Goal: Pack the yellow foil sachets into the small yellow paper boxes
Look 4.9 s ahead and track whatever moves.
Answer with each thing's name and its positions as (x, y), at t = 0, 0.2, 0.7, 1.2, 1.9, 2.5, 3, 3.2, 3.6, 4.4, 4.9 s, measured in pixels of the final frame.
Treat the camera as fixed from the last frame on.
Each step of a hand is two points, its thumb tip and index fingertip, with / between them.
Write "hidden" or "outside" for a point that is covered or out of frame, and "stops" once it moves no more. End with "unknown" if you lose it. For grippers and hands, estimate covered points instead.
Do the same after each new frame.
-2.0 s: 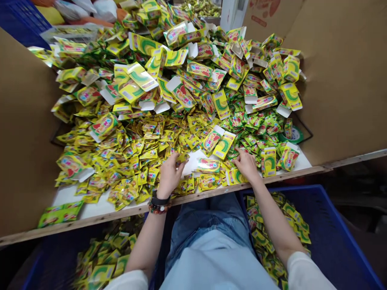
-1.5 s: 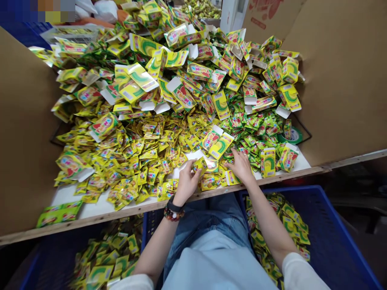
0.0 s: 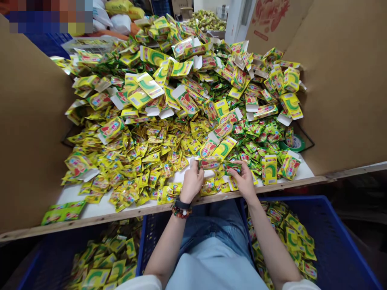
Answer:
small yellow paper box: (209, 164) (198, 165) (211, 183) (207, 187) (210, 190) (210, 188) hidden hidden hidden hidden hidden
small yellow paper box: (208, 147) (208, 147) (208, 147) (208, 147) (208, 147) (208, 147) (208, 147) (208, 147) (208, 147) (207, 147) (202, 172)
small yellow paper box: (224, 148) (224, 148) (224, 148) (224, 148) (224, 148) (224, 148) (224, 148) (224, 148) (217, 153) (212, 168) (212, 168)
bunch of foil sachets: (233, 168) (214, 177) (220, 173) (206, 181) hidden hidden hidden hidden hidden hidden hidden
bunch of foil sachets: hidden hidden hidden hidden hidden hidden hidden hidden (221, 168) (232, 166) (224, 162)
left hand: (206, 167)/(204, 167) (204, 162)/(196, 164) (218, 188)/(209, 174) (215, 188)/(204, 172) (218, 194)/(210, 176) (216, 192)/(209, 176) (219, 179)/(214, 173) (220, 170)/(215, 163) (209, 171)/(209, 164) (211, 155)/(207, 146) (203, 178)/(209, 162)
right hand: (228, 169)/(230, 165) (215, 180)/(213, 176) (220, 175)/(216, 173) (211, 181)/(204, 178) (210, 188)/(205, 179) (209, 186)/(204, 176) (250, 190)/(249, 187) (230, 161)/(235, 164) (220, 163)/(227, 165) (227, 165)/(228, 164) (219, 161)/(220, 159)

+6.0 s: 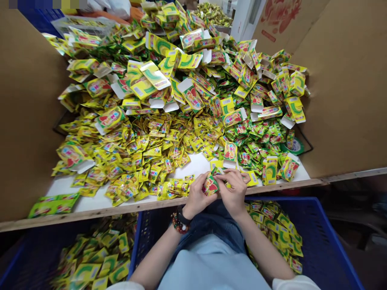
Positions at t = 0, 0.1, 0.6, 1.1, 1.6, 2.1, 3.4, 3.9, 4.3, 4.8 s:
small yellow paper box: (230, 153) (230, 153) (230, 153) (230, 153) (230, 153) (230, 153) (230, 153) (234, 152) (229, 163) (223, 187)
bunch of foil sachets: hidden hidden hidden hidden hidden hidden (250, 161) (239, 179) (257, 172) (232, 179)
left hand: (214, 192)/(213, 174) (214, 191)/(211, 174) (218, 191)/(208, 174) (216, 192)/(210, 176) (212, 192)/(208, 176) (210, 193)/(208, 177) (206, 172)/(207, 172) (226, 157)/(242, 154) (222, 166)/(228, 153) (223, 192)/(221, 177)
right hand: (218, 176)/(215, 180) (217, 178)/(213, 180) (218, 182)/(216, 170) (210, 189)/(205, 177) (209, 195)/(203, 178) (208, 193)/(202, 179) (243, 162)/(240, 161) (238, 177)/(238, 173) (257, 172)/(258, 170) (234, 178)/(229, 172)

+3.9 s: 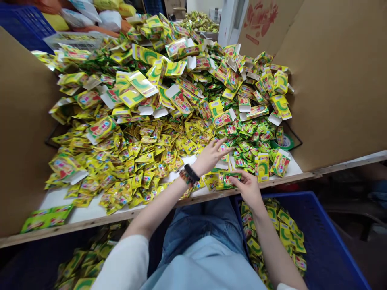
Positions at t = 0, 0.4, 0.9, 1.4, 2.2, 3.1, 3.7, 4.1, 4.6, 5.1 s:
small yellow paper box: (223, 153) (219, 164) (214, 188) (210, 190) (210, 190) hidden hidden hidden hidden hidden
small yellow paper box: (207, 166) (207, 166) (207, 166) (207, 166) (207, 166) (214, 168) (206, 177) (206, 177) (209, 172) (205, 178)
bunch of foil sachets: (230, 179) (245, 170) (222, 179) hidden hidden hidden hidden hidden hidden hidden
bunch of foil sachets: hidden hidden hidden hidden hidden hidden (207, 157) (209, 158) (235, 167) (218, 168)
left hand: (217, 158)/(232, 154) (214, 168)/(219, 154) (215, 192)/(213, 178) (217, 193)/(210, 177) (214, 194)/(210, 178) (200, 158)/(199, 154) (199, 155)/(200, 155) (209, 156)/(204, 154) (204, 180)/(209, 174) (209, 183)/(204, 168)
right hand: (228, 177)/(229, 173) (244, 170)/(246, 169) (223, 178)/(219, 172) (215, 186)/(208, 178) (210, 189)/(205, 179) (226, 167)/(222, 164) (214, 151)/(213, 152) (214, 154)/(214, 154) (240, 166)/(241, 163) (223, 168)/(220, 166)

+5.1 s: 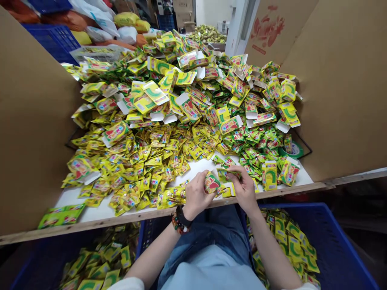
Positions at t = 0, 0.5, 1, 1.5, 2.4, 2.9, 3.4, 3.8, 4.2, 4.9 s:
small yellow paper box: (212, 183) (213, 193) (213, 195) (213, 196) hidden hidden hidden hidden hidden hidden
small yellow paper box: (240, 184) (240, 184) (240, 184) (240, 184) (240, 184) (240, 184) (240, 184) (240, 184) (240, 184) (249, 184)
bunch of foil sachets: hidden hidden hidden hidden (217, 162) (208, 171) (206, 185) (208, 187) (209, 187) (275, 185)
left hand: (215, 189)/(210, 173) (216, 197)/(212, 182) (220, 200)/(211, 184) (217, 200)/(213, 184) (198, 153)/(196, 148) (206, 168)/(205, 167) unknown
right hand: (231, 174)/(228, 172) (217, 188)/(210, 183) (221, 191)/(224, 175) (214, 192)/(210, 183) (216, 169)/(216, 162) (211, 171)/(211, 170) (212, 178)/(208, 180) (210, 181)/(209, 186) (209, 180)/(209, 185) (275, 184)/(277, 179)

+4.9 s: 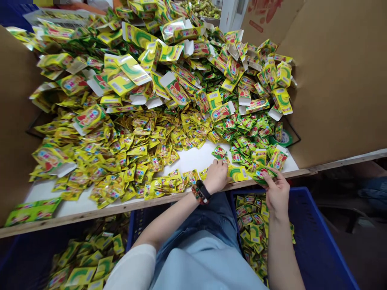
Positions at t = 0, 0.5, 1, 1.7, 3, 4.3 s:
small yellow paper box: (237, 173) (215, 175) (198, 176) (204, 183) (200, 183) hidden
bunch of foil sachets: (262, 174) (227, 184) (226, 173) (209, 172) hidden hidden
bunch of foil sachets: hidden hidden hidden hidden (215, 154) (216, 164)
left hand: (230, 178)/(227, 169) (214, 181)/(210, 173) (203, 183)/(199, 167) (210, 187)/(204, 172) (206, 186)/(201, 171) (201, 177)/(201, 173)
right hand: (262, 172)/(264, 168) (231, 179)/(231, 175) (226, 171)/(226, 165) (206, 174)/(201, 166) (200, 179)/(196, 171) (218, 161)/(218, 163)

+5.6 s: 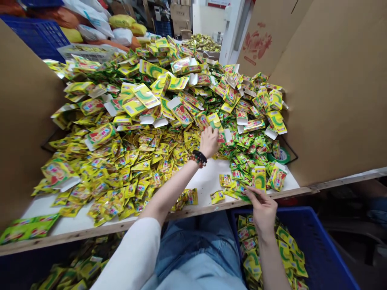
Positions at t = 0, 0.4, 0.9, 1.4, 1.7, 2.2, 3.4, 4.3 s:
small yellow paper box: (221, 138) (209, 192) (204, 203) (200, 203) (201, 203) hidden hidden hidden
bunch of foil sachets: (241, 190) (220, 187) hidden hidden hidden hidden hidden hidden
bunch of foil sachets: hidden hidden hidden (227, 187) (227, 187) (227, 187) (227, 185) (217, 189)
left hand: (217, 144)/(218, 134) (209, 198)/(212, 180) (213, 206)/(206, 189) (208, 206)/(200, 191) (210, 206)/(203, 190) (214, 217)/(208, 197) (216, 182)/(213, 185) (216, 177)/(217, 182)
right hand: (245, 190)/(246, 187) (227, 184)/(222, 183) (210, 198)/(203, 196) (200, 206)/(197, 195) (203, 202)/(200, 191) (235, 214)/(229, 209) (226, 176)/(222, 179) (220, 181)/(211, 182)

